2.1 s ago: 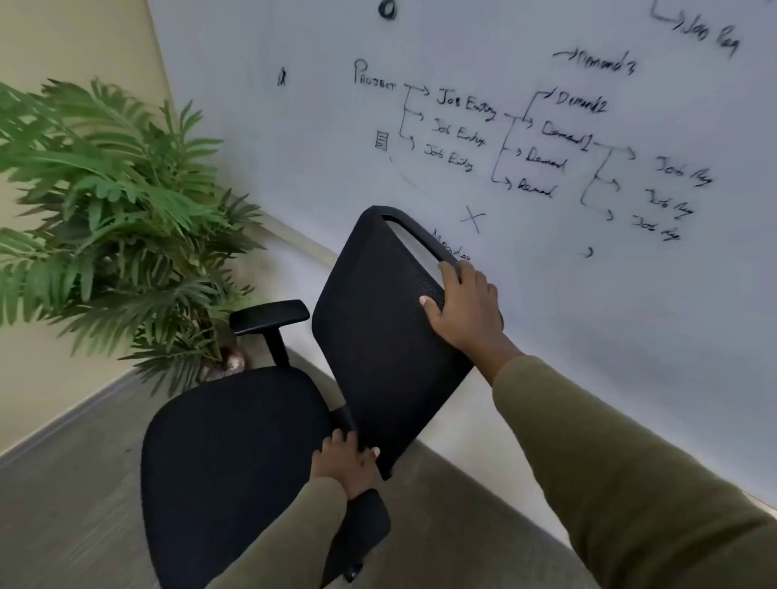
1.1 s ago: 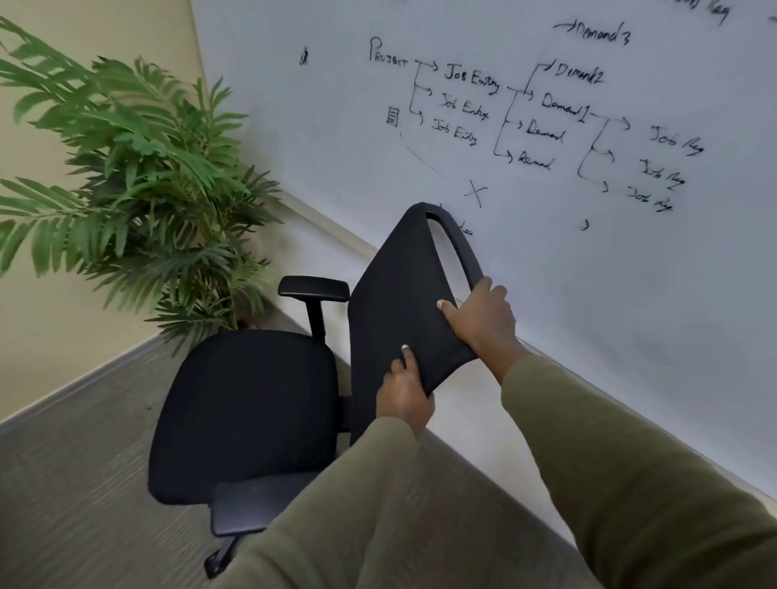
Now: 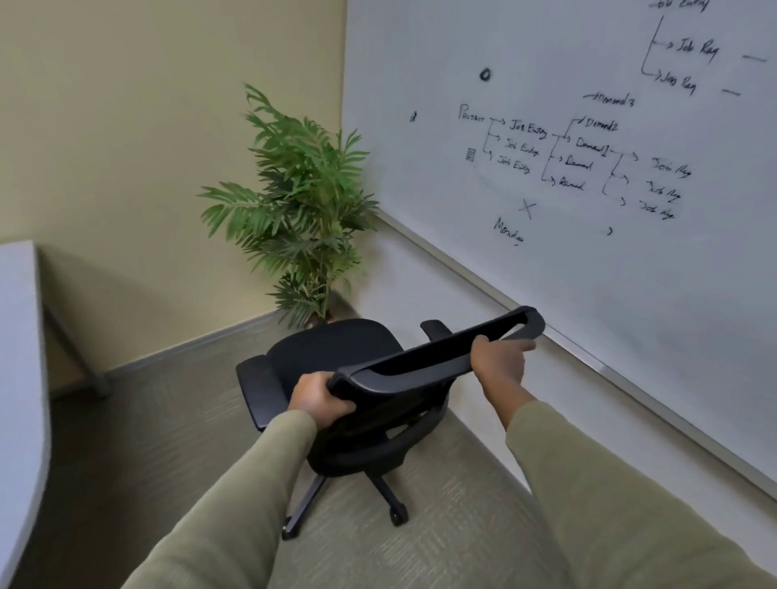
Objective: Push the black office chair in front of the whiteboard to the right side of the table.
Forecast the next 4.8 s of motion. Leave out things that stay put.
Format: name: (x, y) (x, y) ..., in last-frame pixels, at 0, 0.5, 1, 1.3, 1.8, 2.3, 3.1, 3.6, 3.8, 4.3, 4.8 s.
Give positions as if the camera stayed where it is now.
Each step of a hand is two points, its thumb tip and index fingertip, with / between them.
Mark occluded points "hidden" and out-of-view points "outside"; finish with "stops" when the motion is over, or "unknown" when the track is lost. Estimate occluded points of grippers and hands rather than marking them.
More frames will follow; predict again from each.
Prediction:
black office chair: (364, 407) (328, 495) (304, 484) (282, 462) (205, 406) (137, 378) (122, 345) (134, 345) (136, 342) (144, 351) (101, 423)
left hand: (351, 411)/(350, 402) (320, 508)/(312, 485) (339, 495)/(298, 451) (299, 444)/(255, 410) (210, 361)/(167, 347) (101, 329)/(52, 330) (103, 293)/(60, 310) (123, 297)/(78, 315) (134, 294)/(91, 317) (138, 304)/(98, 328) outside
right hand: (487, 344)/(537, 349) (476, 415)/(534, 422) (426, 378)/(485, 374) (372, 342)/(433, 332) (266, 288)/(325, 267) (150, 273)/(211, 239) (115, 250)/(152, 211) (125, 254)/(159, 211) (133, 252)/(160, 209) (127, 255)/(157, 217) outside

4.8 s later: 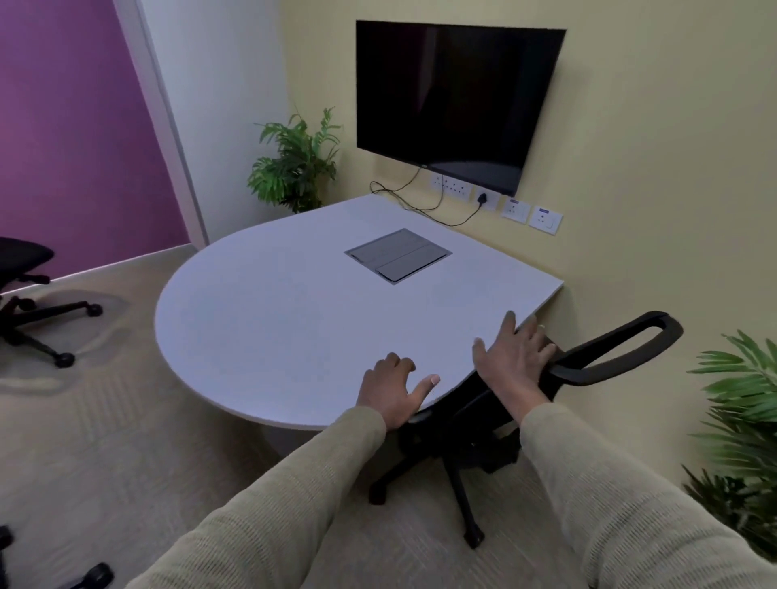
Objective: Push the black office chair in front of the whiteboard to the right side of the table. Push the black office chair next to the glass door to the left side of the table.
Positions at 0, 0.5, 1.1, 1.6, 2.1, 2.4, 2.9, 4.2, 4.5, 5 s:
left hand: (427, 375)/(406, 368) (168, 410)/(154, 411) outside outside outside unknown
right hand: (471, 343)/(505, 319) (203, 385)/(235, 355) outside outside outside outside unknown

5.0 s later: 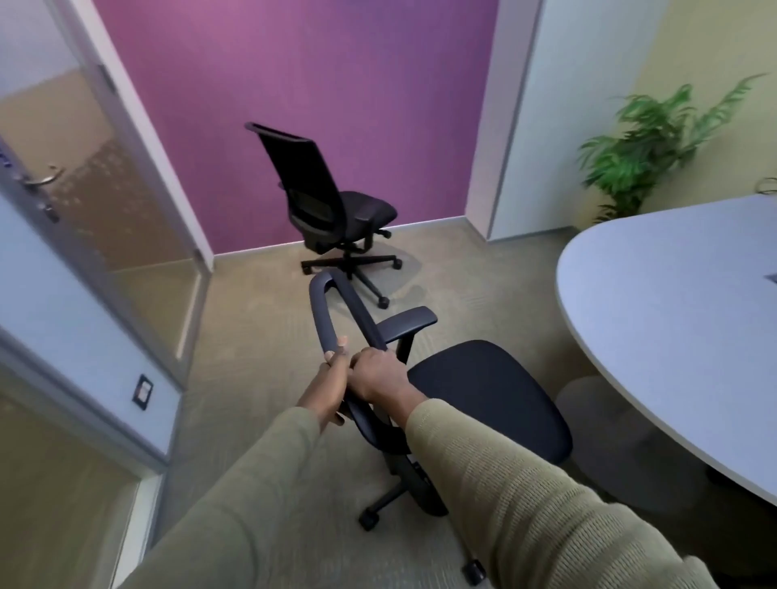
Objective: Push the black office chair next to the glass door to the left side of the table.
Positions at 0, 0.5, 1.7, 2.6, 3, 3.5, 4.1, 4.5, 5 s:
black office chair: (425, 407) (464, 397) (501, 377) (500, 390) (498, 388) (499, 403) (508, 443) (545, 444) (554, 442)
left hand: (340, 328)/(353, 365) (398, 255)/(365, 275) (457, 238)/(442, 241) (448, 258)/(429, 265) (450, 258)/(432, 258) (447, 287)/(441, 293) (462, 294)/(455, 298) (511, 288)/(503, 296) (522, 279)/(512, 284)
right hand: (334, 352)/(358, 377) (405, 345)/(438, 366) (481, 318)/(497, 323) (489, 345)/(502, 351) (503, 318)/(517, 325) (551, 377)/(556, 395) (510, 411)/(530, 435) (587, 402)/(599, 428) (580, 385)/(593, 410)

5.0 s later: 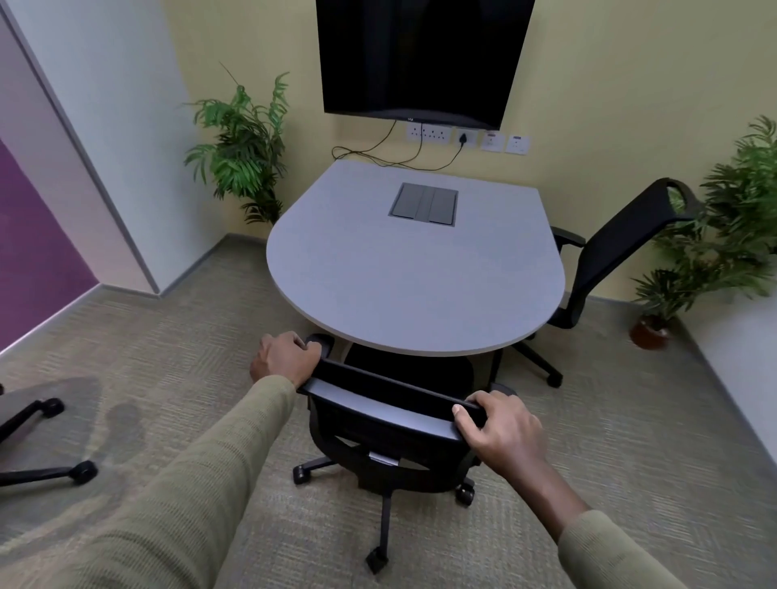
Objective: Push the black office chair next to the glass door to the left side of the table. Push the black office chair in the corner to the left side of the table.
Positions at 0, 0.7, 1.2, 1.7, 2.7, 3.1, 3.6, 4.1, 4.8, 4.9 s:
black office chair: (395, 425) (392, 427) (387, 403) stops
black office chair: (15, 443) (15, 443) (15, 443) (15, 443) (15, 443) outside outside outside outside outside
left hand: (311, 345)/(304, 356) (312, 357)/(282, 343) (210, 384)/(181, 370) outside outside outside outside outside outside outside
right hand: (458, 406)/(467, 410) (429, 393)/(448, 380) (278, 390)/(302, 353) (14, 403)/(66, 369) outside outside outside outside outside outside

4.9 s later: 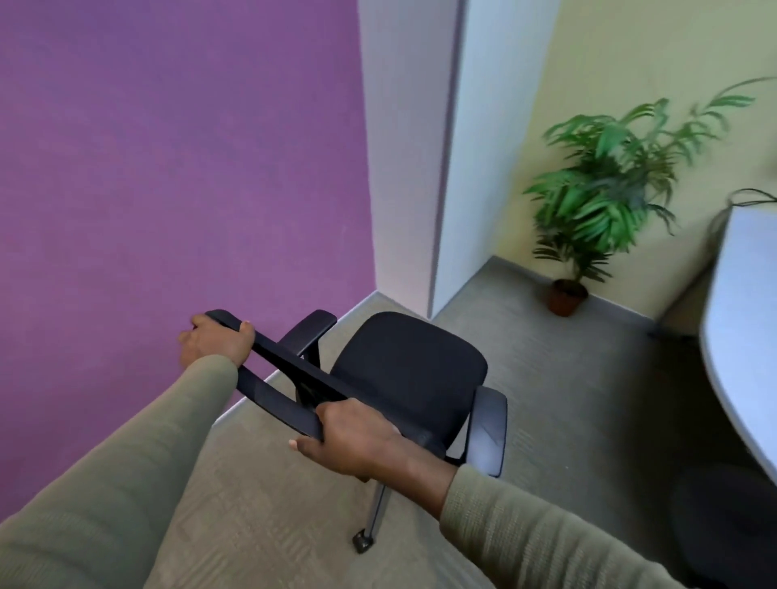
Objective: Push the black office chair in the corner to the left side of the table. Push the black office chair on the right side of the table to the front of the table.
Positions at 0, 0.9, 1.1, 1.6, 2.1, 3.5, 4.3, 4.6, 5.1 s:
black office chair: (370, 398) (522, 350) (555, 344) (602, 324) (623, 328) (654, 285) (665, 283) stops
left hand: (246, 325)/(204, 329) (479, 229)/(448, 224) (518, 214)/(489, 208) (595, 193)/(566, 184) (641, 184)/(614, 176) (724, 206)/(714, 197) outside outside outside
right hand: (292, 437)/(325, 435) (513, 294)/(532, 302) (541, 268)/(560, 279) (605, 230)/(624, 241) (634, 214)/(647, 229) (694, 192)/(704, 198) outside outside outside

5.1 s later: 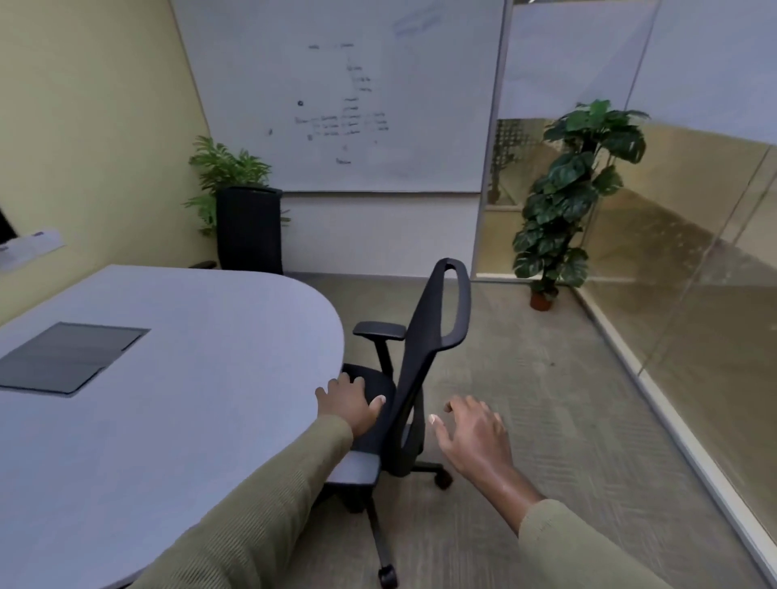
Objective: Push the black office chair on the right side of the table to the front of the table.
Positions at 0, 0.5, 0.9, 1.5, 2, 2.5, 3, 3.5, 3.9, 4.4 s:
left hand: (381, 393)/(359, 389) (430, 294)/(411, 294) (447, 261)/(428, 267) (423, 229)/(409, 239) (393, 218)/(381, 227) (356, 210)/(346, 219) (302, 217)/(294, 226) (262, 197)/(259, 209) (267, 182)/(266, 199) (261, 188)/(252, 195)
right hand: (436, 412)/(449, 411) (500, 312)/(506, 313) (522, 270)/(524, 271) (480, 228)/(481, 230) (425, 211)/(425, 213) (376, 197)/(376, 198) (316, 193)/(314, 194) (265, 180)/(258, 180) (260, 181)/(241, 184) (234, 184)/(223, 191)

